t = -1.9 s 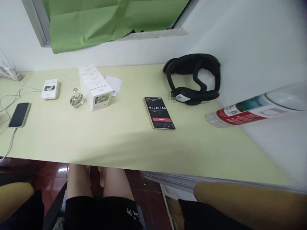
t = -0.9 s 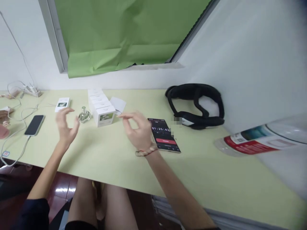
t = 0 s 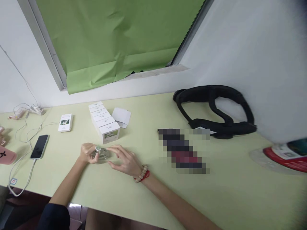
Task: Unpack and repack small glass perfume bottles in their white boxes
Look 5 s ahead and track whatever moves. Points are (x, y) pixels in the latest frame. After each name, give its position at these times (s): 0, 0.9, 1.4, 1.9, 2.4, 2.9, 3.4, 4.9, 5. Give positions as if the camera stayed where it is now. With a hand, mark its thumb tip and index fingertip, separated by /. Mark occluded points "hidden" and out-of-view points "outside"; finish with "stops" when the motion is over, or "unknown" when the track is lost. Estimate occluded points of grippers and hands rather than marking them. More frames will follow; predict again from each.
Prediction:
small glass perfume bottle: (99, 155) (121, 147) (125, 144) stops
white perfume box with green picture: (66, 122) (64, 122) (85, 141) (79, 139) (91, 137) (90, 136) (90, 139) stops
white folded cardboard insert: (121, 117) (121, 117) (121, 117) (121, 117) (119, 116) (128, 110) hidden (108, 160) (108, 160)
left hand: (99, 153)/(95, 155) (66, 136)/(67, 131) (91, 144)/(83, 135) (73, 136)/(61, 134) (92, 137)/(81, 128) (91, 136)/(77, 128) (115, 165)/(99, 152) (112, 162)/(106, 157) (111, 162)/(105, 157)
right hand: (110, 158)/(105, 149) (121, 150)/(119, 145) (124, 137)/(123, 137) (124, 126)/(126, 120) (119, 122)/(121, 112) (136, 115)/(132, 112) unknown

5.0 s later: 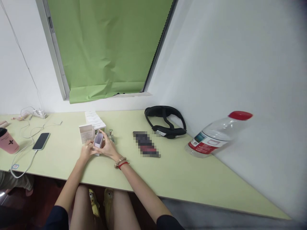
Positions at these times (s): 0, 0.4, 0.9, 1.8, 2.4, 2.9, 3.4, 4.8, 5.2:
left hand: (101, 151)/(97, 149) (90, 145)/(90, 139) (88, 141)/(79, 134) (98, 151)/(94, 153) (99, 152)/(95, 152) (100, 153)/(97, 145) (100, 151)/(97, 137) stops
right hand: (94, 147)/(98, 130) (96, 147)/(99, 130) (99, 140)/(105, 127) (106, 136)/(100, 130) (102, 137)/(96, 130) (97, 141)/(96, 131) (95, 141)/(96, 132) (99, 136)/(97, 131) (98, 139)/(96, 130)

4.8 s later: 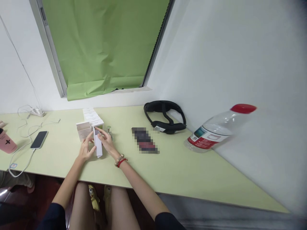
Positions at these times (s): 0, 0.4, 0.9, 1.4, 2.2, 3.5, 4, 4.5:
white perfume box with green picture: (84, 131) (84, 131) (84, 131) (84, 131) (88, 136) (93, 136) (93, 137) (94, 141)
white folded cardboard insert: (98, 142) (97, 142) (100, 138) (101, 135) (102, 135) (109, 131) (106, 133) (99, 133)
left hand: (95, 146)/(93, 133) (97, 147)/(93, 133) (102, 154)/(98, 135) (96, 144)/(91, 133) (88, 139)/(83, 132) (93, 142)/(92, 138) (94, 144)/(92, 139) (95, 144)/(92, 142)
right hand: (97, 134)/(94, 128) (95, 136)/(93, 128) (101, 130)/(98, 128) (97, 135)/(99, 127) (104, 130)/(100, 128) (106, 131)/(110, 123) (106, 132)/(107, 125) (93, 140)/(100, 124)

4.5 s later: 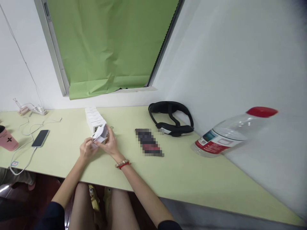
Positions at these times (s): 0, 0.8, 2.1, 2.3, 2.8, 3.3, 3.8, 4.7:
small glass perfume bottle: hidden hidden (112, 132) (115, 128) (98, 138) stops
white folded cardboard insert: (100, 134) (90, 131) hidden hidden hidden hidden hidden hidden
left hand: (97, 145)/(93, 142) (86, 138)/(80, 130) (86, 139)/(84, 137) (88, 140)/(88, 137) (94, 144)/(95, 142) (94, 144)/(93, 139) (95, 143)/(95, 138) (90, 141)/(90, 134)
right hand: (94, 141)/(102, 124) (100, 135)/(100, 130) (113, 129)/(119, 122) (117, 129)/(126, 122) (99, 143)/(97, 144) (100, 138)/(98, 133) (99, 138)/(98, 138) (106, 134)/(100, 129)

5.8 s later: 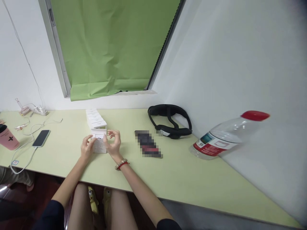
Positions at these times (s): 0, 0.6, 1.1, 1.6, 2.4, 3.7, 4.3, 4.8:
left hand: (91, 142)/(96, 139) (91, 142)/(95, 138) (90, 143)/(93, 139) (91, 144)/(94, 141) (94, 143)/(95, 140) (93, 143)/(94, 137) (91, 142)/(93, 137) (96, 144)/(90, 135)
right hand: (105, 136)/(107, 131) (103, 135)/(100, 136) (100, 135)/(99, 136) (99, 137)/(97, 137) (100, 137)/(98, 138) (100, 135)/(98, 135) (104, 131)/(97, 132) (96, 143)/(91, 134)

